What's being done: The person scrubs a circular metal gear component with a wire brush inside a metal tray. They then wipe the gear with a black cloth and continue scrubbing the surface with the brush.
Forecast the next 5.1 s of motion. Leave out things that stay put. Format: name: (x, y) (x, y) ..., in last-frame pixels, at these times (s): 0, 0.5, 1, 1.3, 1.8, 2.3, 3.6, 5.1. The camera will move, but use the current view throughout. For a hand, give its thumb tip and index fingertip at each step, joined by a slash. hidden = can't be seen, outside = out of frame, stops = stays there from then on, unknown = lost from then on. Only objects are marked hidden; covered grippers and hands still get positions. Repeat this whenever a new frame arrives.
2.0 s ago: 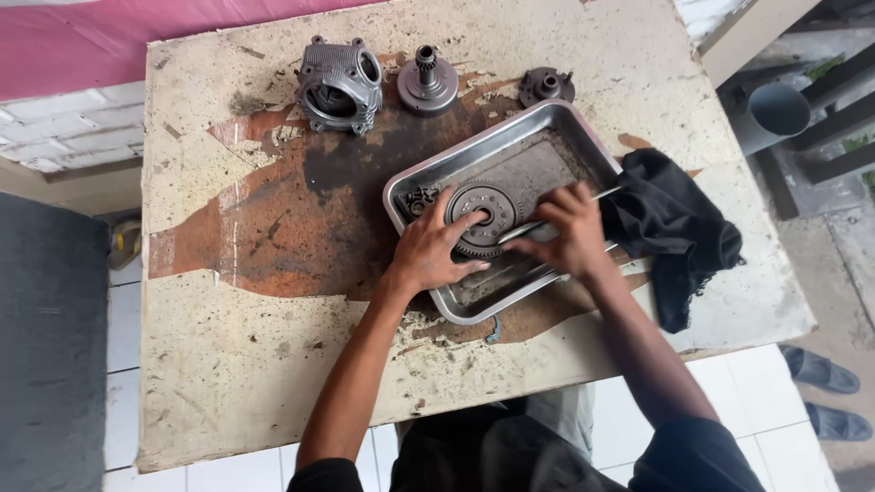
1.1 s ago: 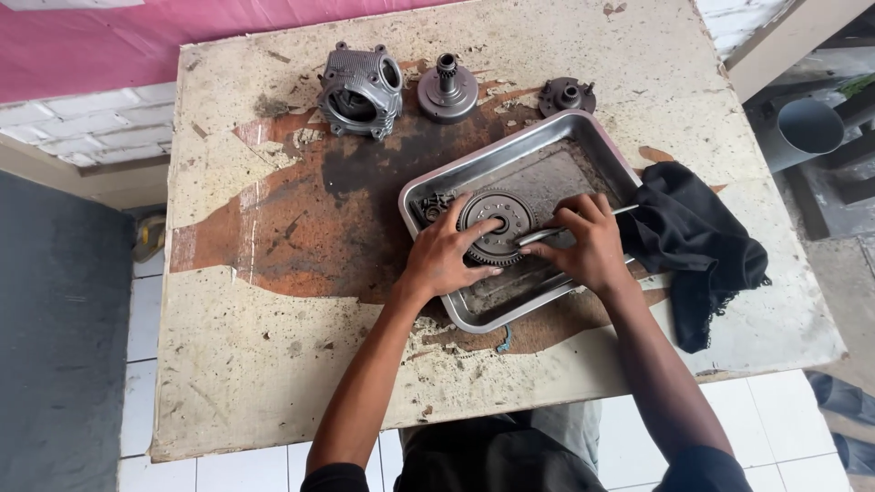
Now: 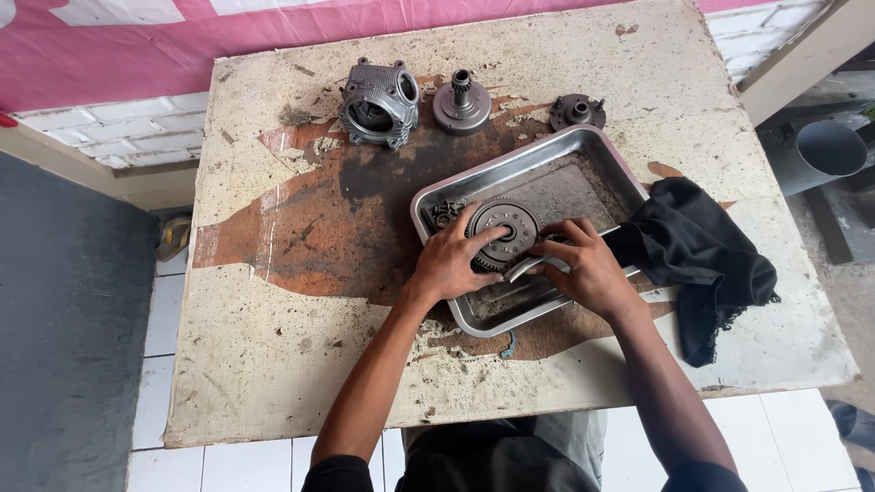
wire brush with curved metal handle: (554, 253) (556, 254) (559, 254) (579, 243) (573, 246) (565, 255) (569, 250) (536, 270)
right hand: (530, 268)/(532, 253) (525, 273)/(530, 257) (525, 272)/(533, 257) (545, 259)/(553, 245) (537, 264)/(545, 249) (526, 273)/(533, 256) (530, 269)/(538, 253) (506, 290)/(510, 276)

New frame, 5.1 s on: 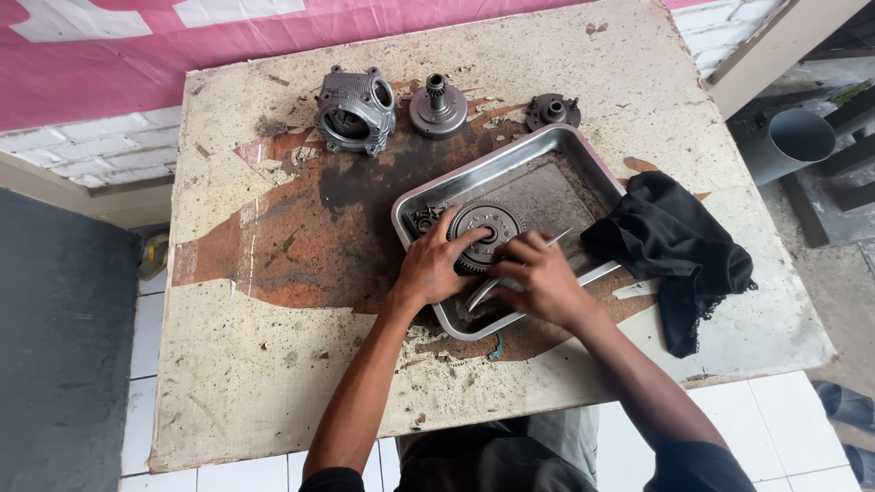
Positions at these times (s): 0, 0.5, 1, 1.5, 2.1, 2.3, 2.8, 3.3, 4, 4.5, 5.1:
wire brush with curved metal handle: (514, 271) (523, 263) (526, 260) (524, 258) (511, 268) (557, 235) (550, 241) (559, 238) (523, 259) (521, 260) (541, 251)
right hand: (486, 292)/(489, 278) (493, 284)/(497, 271) (492, 285)/(500, 269) (493, 281)/(498, 267) (482, 292)/(487, 277) (524, 257)/(531, 240) (515, 262)/(522, 245) (525, 259)/(532, 244) (490, 282)/(499, 267) (489, 285)/(496, 269) (513, 273)/(515, 259)

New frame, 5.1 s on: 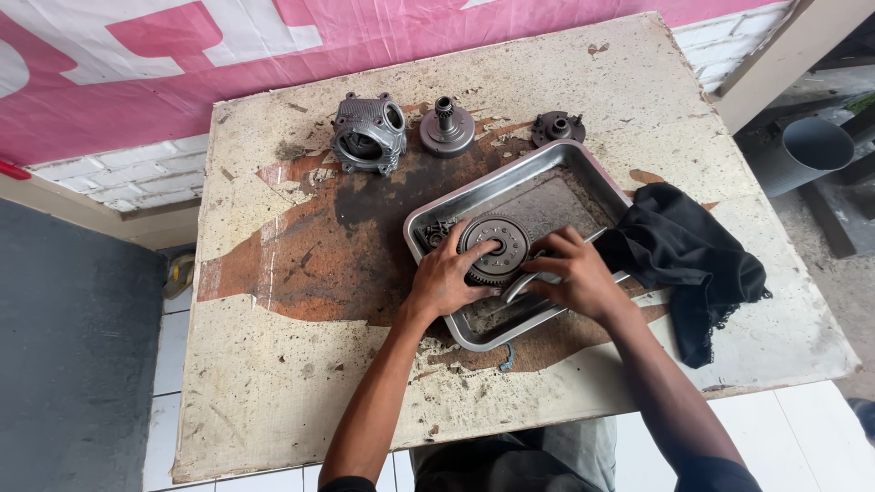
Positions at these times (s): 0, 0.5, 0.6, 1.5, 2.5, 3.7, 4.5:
wire brush with curved metal handle: (551, 264) (564, 256) (568, 254) (565, 258) (577, 244) (585, 242) (567, 257)
right hand: (524, 285)/(526, 271) (534, 279)/(535, 263) (537, 276)/(540, 260) (532, 284)/(535, 265) (544, 266)/(549, 246) (552, 259)/(558, 243) (537, 276)/(537, 260)

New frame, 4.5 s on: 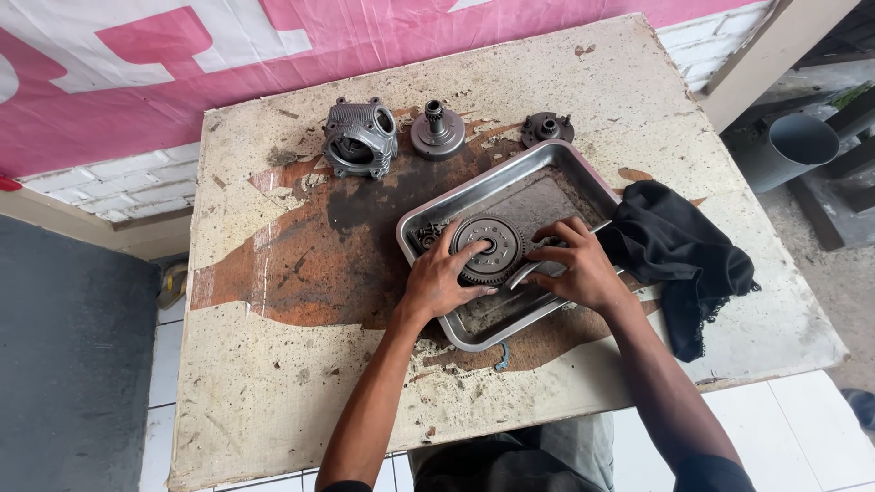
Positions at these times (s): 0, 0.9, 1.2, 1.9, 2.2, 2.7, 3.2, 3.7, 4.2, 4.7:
wire brush with curved metal handle: (556, 256) (552, 244) (550, 243) (546, 240) (546, 240) (560, 239) (545, 250) (562, 241) (532, 255) (542, 246)
right hand: (528, 276)/(527, 259) (540, 264)/(522, 248) (535, 267)/(520, 246) (512, 282)/(507, 248) (507, 286)/(505, 249) (517, 275)/(523, 250) (510, 288)/(513, 264) (518, 276)/(523, 251) (500, 294)/(501, 272) (507, 285)/(508, 265)

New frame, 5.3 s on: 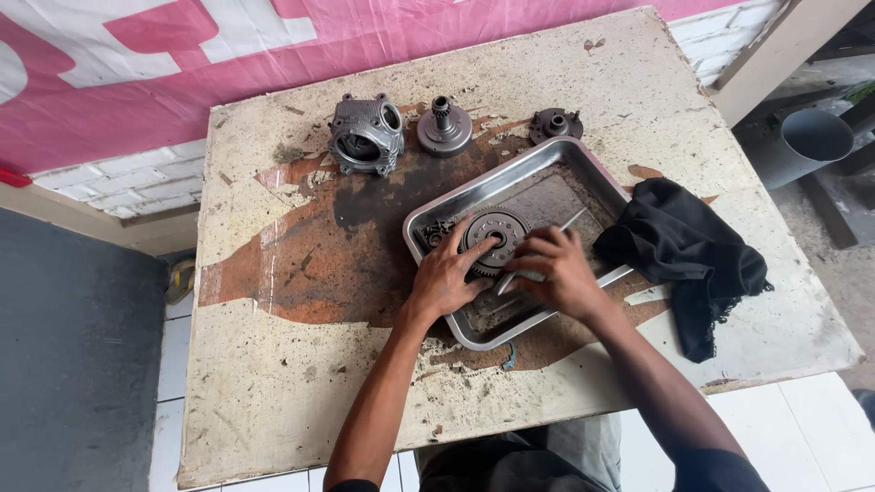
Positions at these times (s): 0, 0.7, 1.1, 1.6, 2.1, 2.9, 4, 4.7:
wire brush with curved metal handle: (539, 251) (618, 211) (606, 190) (579, 184) stops
black cloth: (685, 256) (685, 256) (685, 256) (690, 257) (604, 289) (586, 285) (575, 282) (575, 283)
left hand: (490, 281)/(496, 241) (498, 281)/(498, 240) (503, 288)/(494, 247) (490, 289)/(494, 243) (489, 289)/(492, 247) (484, 290)/(492, 245) (483, 290)/(492, 246) (470, 283)/(495, 244)
right hand: (508, 284)/(506, 271) (580, 233)/(585, 220) (571, 222)/(574, 202) (638, 268)/(651, 258) (514, 257)/(520, 243) (518, 282)/(518, 257) (531, 288)/(516, 276) (503, 295)/(502, 286)

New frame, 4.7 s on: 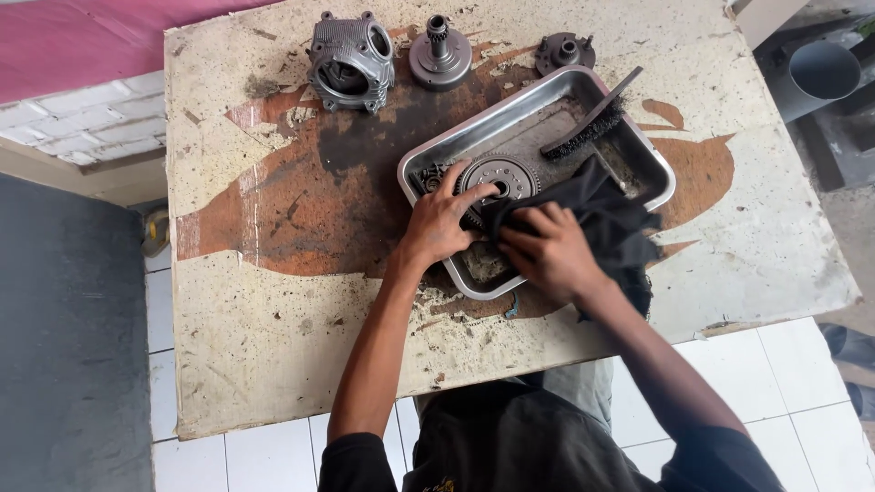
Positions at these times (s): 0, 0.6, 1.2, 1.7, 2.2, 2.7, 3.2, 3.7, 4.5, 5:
black cloth: (592, 234) (631, 215) (615, 222) (615, 226) (602, 237) (615, 219) (616, 227) (612, 215) (628, 217) (679, 243)
left hand: (468, 233)/(496, 191) (493, 242)/(492, 195) (493, 239)/(494, 195) (492, 238)/(492, 195) (477, 234)/(492, 193) (492, 236)/(495, 193) (489, 236)/(497, 194) (488, 235)/(494, 191) (485, 230)/(496, 190) (499, 239)/(495, 194)
right hand: (506, 246)/(505, 237) (659, 167)/(655, 151) (523, 215)/(527, 184) (540, 234)/(525, 220) (519, 258)/(499, 231) (544, 210)/(532, 175) (539, 223)/(533, 189) (533, 210)/(528, 177) (590, 219)/(590, 190) (718, 208)/(820, 168)

